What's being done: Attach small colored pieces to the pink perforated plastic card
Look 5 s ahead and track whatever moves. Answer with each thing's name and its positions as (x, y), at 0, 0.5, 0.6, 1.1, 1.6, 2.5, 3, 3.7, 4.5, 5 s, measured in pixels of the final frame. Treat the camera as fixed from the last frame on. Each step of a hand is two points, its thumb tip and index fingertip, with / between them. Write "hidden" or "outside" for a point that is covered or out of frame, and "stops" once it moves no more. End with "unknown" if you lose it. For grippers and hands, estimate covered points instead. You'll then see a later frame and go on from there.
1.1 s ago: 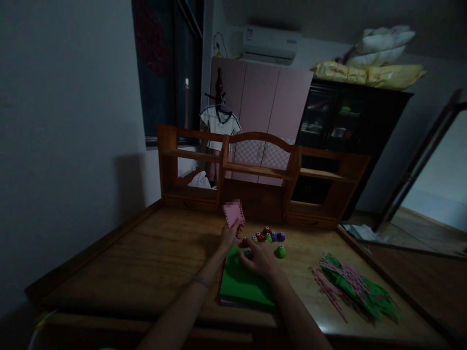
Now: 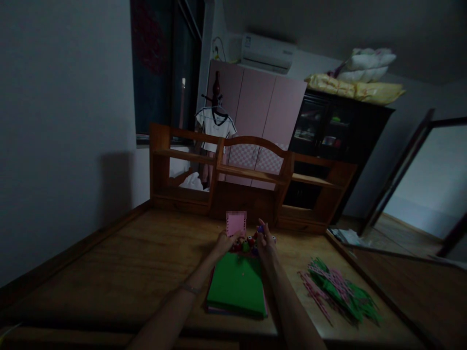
pink perforated card: (236, 224) (235, 221) (234, 221) (238, 218) (241, 219) (246, 223) stops
small purple craft punch: (259, 225) (261, 227) (260, 227) (247, 234) stops

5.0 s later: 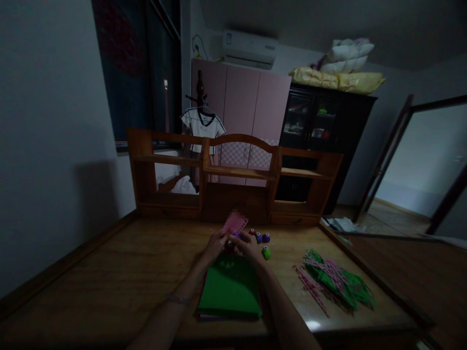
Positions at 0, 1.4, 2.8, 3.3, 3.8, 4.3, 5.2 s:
small purple craft punch: (234, 236) (243, 232) (252, 236) (252, 234) (255, 234) (254, 235) (251, 236)
left hand: (232, 232)/(234, 237) (227, 227)/(224, 241) (233, 231)/(232, 229) (227, 227)/(229, 232) (223, 225)/(225, 228) (231, 230)/(233, 227) (236, 240)/(238, 229)
right hand: (235, 237)/(232, 237) (247, 225)/(240, 232) (250, 227)/(248, 226) (242, 230)/(243, 233) (246, 229)/(246, 231) (245, 230)/(245, 233) (241, 232)/(241, 235)

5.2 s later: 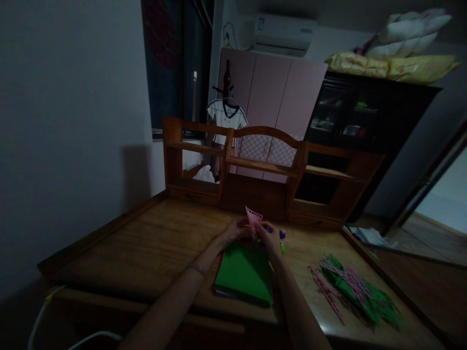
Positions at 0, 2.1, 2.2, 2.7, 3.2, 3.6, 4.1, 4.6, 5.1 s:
pink perforated card: (253, 220) (255, 221) (254, 220) (251, 220) (253, 222) (252, 221) (250, 221) (250, 222) (244, 226)
left hand: (254, 231)/(256, 221) (253, 230)/(256, 221) (254, 232)/(256, 221) (253, 226)/(254, 223) (252, 226)/(254, 221) (253, 228)/(255, 221) (250, 224)/(253, 224) stops

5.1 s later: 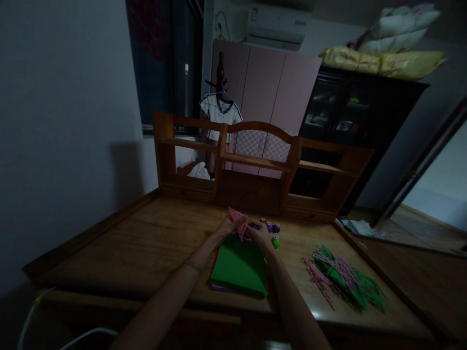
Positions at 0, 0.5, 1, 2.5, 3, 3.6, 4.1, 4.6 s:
left hand: (245, 218)/(245, 222) (242, 214)/(242, 218) (238, 210)/(238, 218) (242, 213)/(243, 217) (242, 213)/(242, 220) (244, 216)/(243, 224) (246, 219)/(245, 224) (247, 220)/(245, 223)
right hand: (245, 225)/(244, 226) (246, 223)/(244, 226) (246, 222)/(246, 225) (247, 221)/(245, 223) (247, 222)/(245, 223) (249, 219)/(249, 221) stops

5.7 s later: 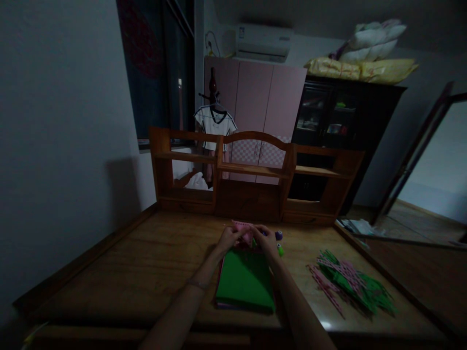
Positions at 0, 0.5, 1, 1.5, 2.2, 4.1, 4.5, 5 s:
pink perforated card: (245, 231) (246, 230) (246, 232) (247, 233) (244, 235) (254, 228) stops

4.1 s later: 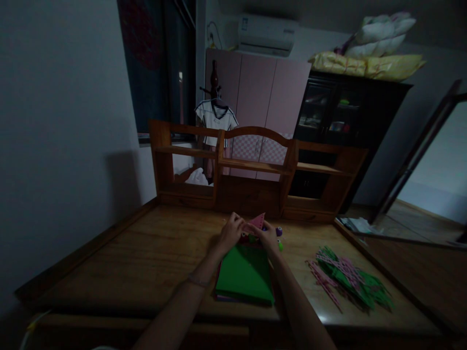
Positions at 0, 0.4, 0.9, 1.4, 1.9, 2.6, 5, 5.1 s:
pink perforated card: (255, 224) (256, 227) (253, 226) (248, 223) (238, 215) (233, 214) (247, 215) (247, 215)
small purple craft punch: hidden hidden (263, 234) hidden hidden hidden hidden (256, 226)
left hand: (245, 224)/(246, 227) (246, 223)/(248, 226) (245, 222)/(247, 224) (237, 213)/(244, 232) (241, 220)/(242, 226) (238, 218)/(243, 223) (245, 220)/(244, 223) (245, 220)/(244, 223)
right hand: (253, 225)/(253, 223) (254, 224)/(255, 225) (262, 220)/(261, 223) (259, 221)/(257, 218) (263, 218)/(259, 216) unknown

